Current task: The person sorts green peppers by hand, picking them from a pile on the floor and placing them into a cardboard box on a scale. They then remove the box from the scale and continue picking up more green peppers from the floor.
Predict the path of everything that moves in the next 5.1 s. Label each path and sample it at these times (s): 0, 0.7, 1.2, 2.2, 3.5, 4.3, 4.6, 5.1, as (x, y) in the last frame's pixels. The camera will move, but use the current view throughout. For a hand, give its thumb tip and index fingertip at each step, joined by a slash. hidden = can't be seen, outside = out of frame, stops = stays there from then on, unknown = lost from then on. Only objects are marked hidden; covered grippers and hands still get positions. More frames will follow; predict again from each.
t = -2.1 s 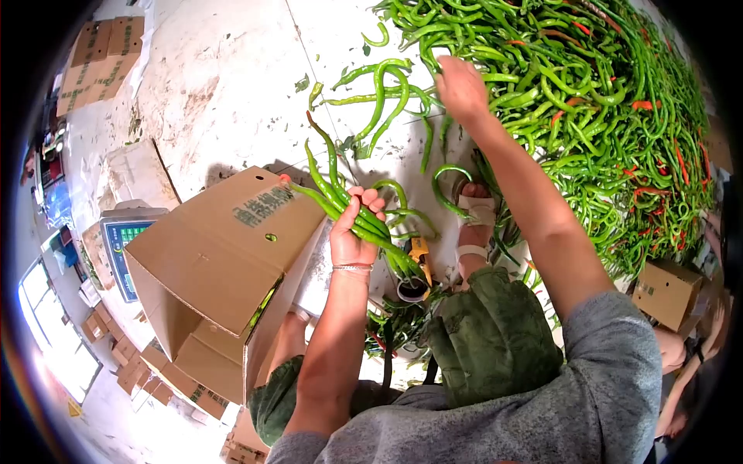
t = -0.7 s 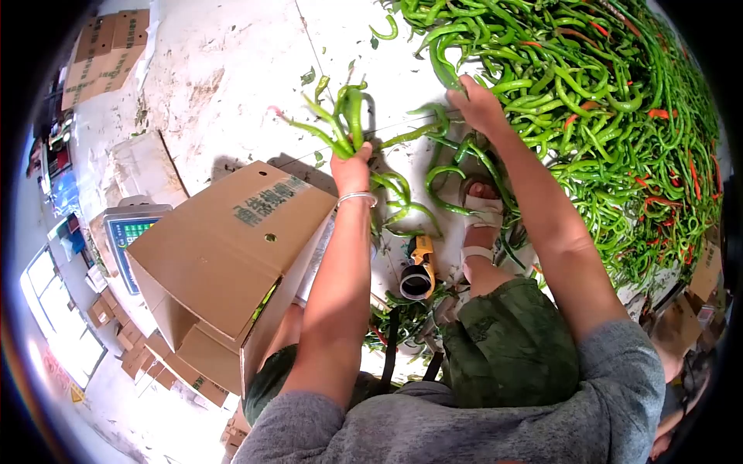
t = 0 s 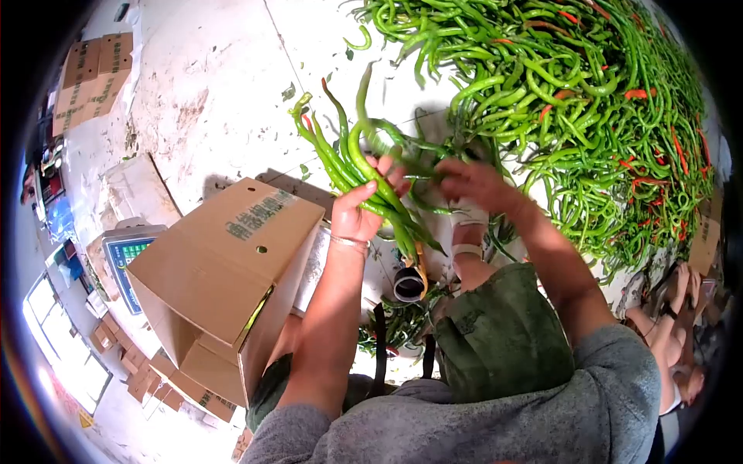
bunch of green peppers with reddish tips: (360, 180) (342, 280) (344, 363) (327, 367) (337, 358) outside outside hidden
bunch of thick green peppers: hidden hidden hidden (445, 130) (494, 174) (578, 166) (403, 111) (218, 276)
left hand: (371, 186)/(374, 159) (357, 317)/(372, 268) (367, 405)/(379, 351) (346, 409)/(359, 357) (339, 396)/(350, 347) outside outside/(174, 452) (178, 447)/(158, 431)
right hand: (441, 183)/(434, 184) (447, 169)/(459, 166) (495, 144)/(497, 153) (464, 179)/(470, 170) (512, 224)/(515, 201) (575, 350)/(576, 293) outside (197, 421)/(189, 408)

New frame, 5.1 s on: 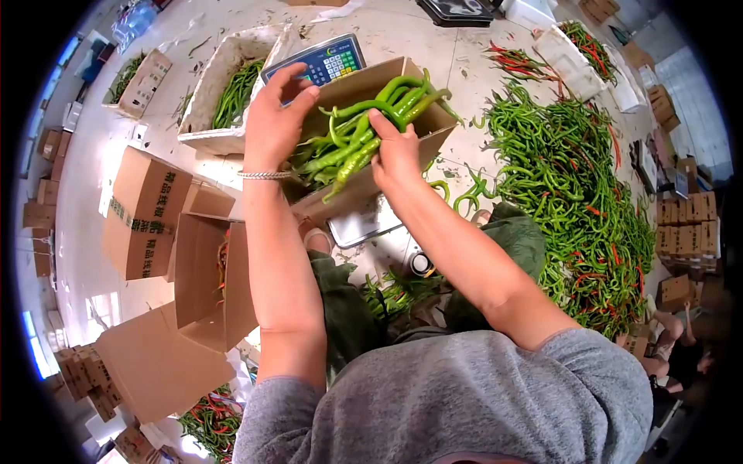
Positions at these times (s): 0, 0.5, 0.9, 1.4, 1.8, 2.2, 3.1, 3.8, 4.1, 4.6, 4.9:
bunch of thick green peppers: (369, 128) (363, 129) (358, 138) stops
slim dark green pepper: hidden hidden hidden hidden hidden (331, 158) (237, 103) (94, 58) hidden hidden hidden
wavy light green pepper: (439, 187) (439, 187) (439, 187) (439, 187) (439, 187) (439, 187) (439, 187) (439, 187) (439, 187) (439, 187) (456, 165)
left hand: (315, 90)/(303, 71) (317, 149)/(323, 128) (307, 136)/(311, 119) (334, 135)/(336, 115) (324, 164)/(335, 149) (346, 157)/(345, 137) (256, 101)/(253, 86) (109, 67)/(78, 70) (403, 85)/(399, 66) (445, 227)/(445, 223) (447, 216)/(447, 218)
right hand: (372, 113)/(383, 105) (328, 119)/(330, 125) (453, 94)/(456, 85) (496, 92)/(491, 86) (600, 147)/(595, 135) (530, 198)/(528, 196) (515, 202)/(511, 199) (539, 228)/(536, 225) (531, 244)/(528, 243) (455, 185)/(456, 181) (461, 172)/(461, 169)

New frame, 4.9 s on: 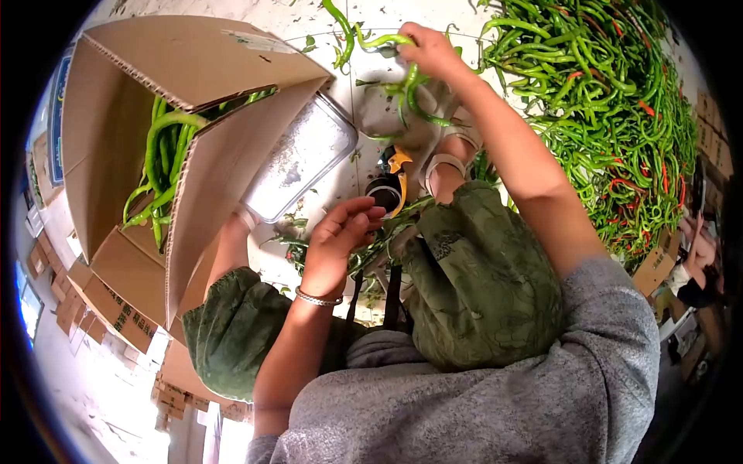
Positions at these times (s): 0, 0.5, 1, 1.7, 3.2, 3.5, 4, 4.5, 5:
wavy light green pepper: (392, 41) (404, 119) (362, 140) (364, 120) outside outside outside outside hidden
curled green pepper: (414, 99) (414, 99) (363, 105) (366, 102) (479, 226) (260, 436) (277, 425) (156, 440) hidden
thin dark green pepper: (447, 51) (447, 51) (447, 51) (418, 62) outside outside outside hidden hidden
long crooked green pepper: (342, 26) (342, 26) (342, 26) (342, 26) hidden outside outside outside (96, 306)
left hand: (362, 215)/(371, 202) (374, 194)/(382, 182) (380, 124)/(387, 123) (400, 120)/(401, 103) outside outside outside outside (86, 337)/(58, 307)
right hand: (402, 56)/(402, 49) (427, 117)/(431, 105) (473, 75)/(470, 69) (446, 75)/(433, 80) unknown

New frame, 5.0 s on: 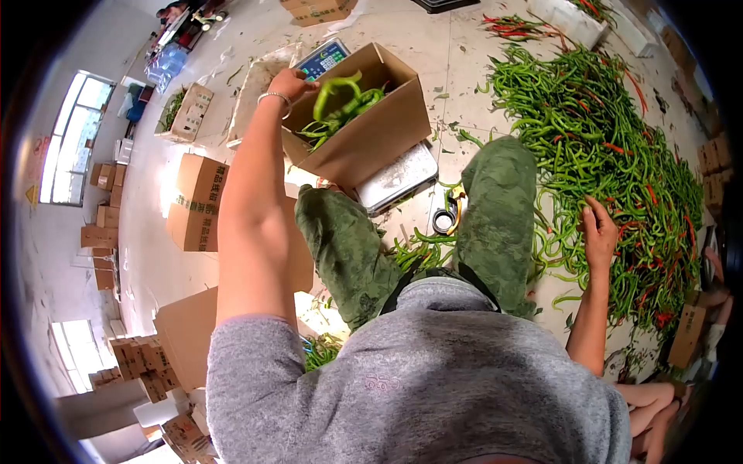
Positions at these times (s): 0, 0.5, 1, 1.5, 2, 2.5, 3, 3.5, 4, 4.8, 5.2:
small bunch of long green peppers: hidden hidden hidden hidden (528, 228) (536, 167) (537, 150) (558, 142) (561, 141) (566, 139) (567, 144)
left hand: (317, 87)/(305, 77) (508, 127)/(509, 120) (495, 145)/(500, 134) (493, 145)/(496, 140) (495, 145)/(498, 140) (553, 181)/(552, 190) (550, 135)/(550, 142) (570, 137)/(570, 143) (573, 139)/(573, 144) (578, 140)/(579, 145) (579, 141)/(580, 145)
right hand: (588, 209)/(587, 199) (553, 281)/(552, 282) (510, 233)/(512, 225) (505, 239)/(513, 235) (526, 241)/(534, 229) (539, 197)/(548, 178) (566, 228)/(572, 224) (590, 254)/(593, 246) (582, 254)/(583, 247) (588, 243)/(590, 230) (579, 249)/(583, 244)

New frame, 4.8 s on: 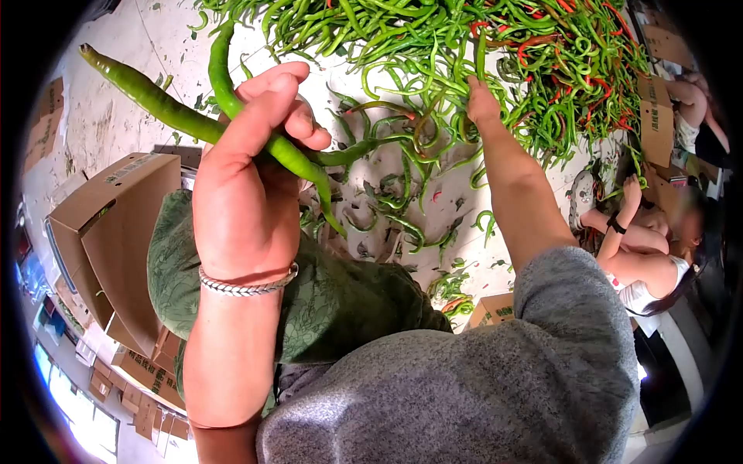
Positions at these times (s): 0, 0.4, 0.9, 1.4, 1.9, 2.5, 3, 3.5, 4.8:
small bunch of long green peppers: (238, 133) (248, 148) (224, 173) (225, 339) (227, 387) (191, 463) outside (175, 451) hidden
bunch of slender light green peppers: (455, 90) (459, 99) (467, 128) (488, 187) (405, 339) (604, 418) outside outside (94, 328)
olive pepper with a red tip: (425, 128) (425, 128) (437, 157) (321, 292) (266, 457) (163, 413) (116, 452) (193, 414) hidden
left hand: (277, 85)/(303, 74) (277, 94)/(303, 81) (231, 126)/(254, 108) (193, 333)/(223, 285) (255, 417)/(202, 346) (161, 462)/outside outside (176, 443)/(176, 439) (79, 342)/(70, 330)
right hand: (477, 101)/(472, 81) (468, 118)/(470, 106) (477, 145)/(488, 119) (491, 189)/(485, 148) (407, 359)/(433, 311) (591, 419)/(656, 323) outside/(450, 394) outside/(99, 436) unknown

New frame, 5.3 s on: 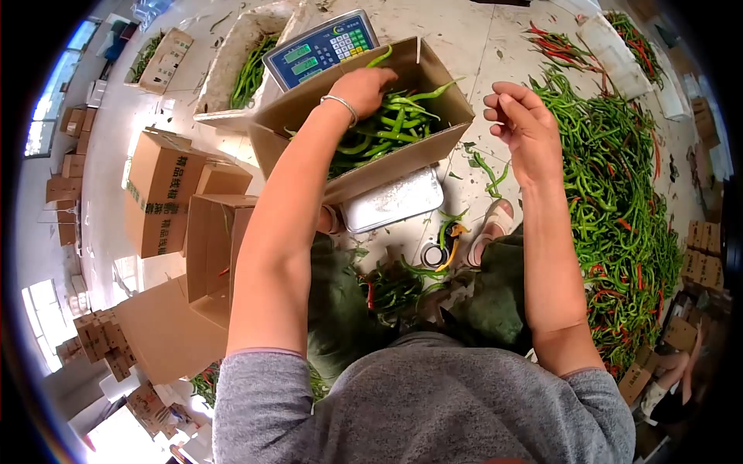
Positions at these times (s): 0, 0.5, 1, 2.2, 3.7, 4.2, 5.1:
open cardboard box: (366, 122) (366, 122) (352, 127) (351, 134) (340, 135) (343, 135) (445, 150)
bunch of slender light green peppers: (389, 122) (374, 130) (350, 138) (350, 138) (332, 153) (332, 144) hidden
long pale green pepper: (427, 95) (427, 95) (427, 95) (388, 74) (358, 106) hidden hidden
left hand: (377, 89)/(390, 76) (354, 148)/(361, 133) (398, 182)/(391, 151) (403, 197)/(399, 165) (393, 192)/(394, 169) (405, 190)/(399, 167) (443, 242)/(450, 237)
right hand: (507, 97)/(500, 88) (520, 78)/(510, 71) (438, 114)/(432, 101) (436, 73)/(439, 64) (379, 154)/(341, 133) (415, 114)/(397, 87) (518, 316)/(519, 314)

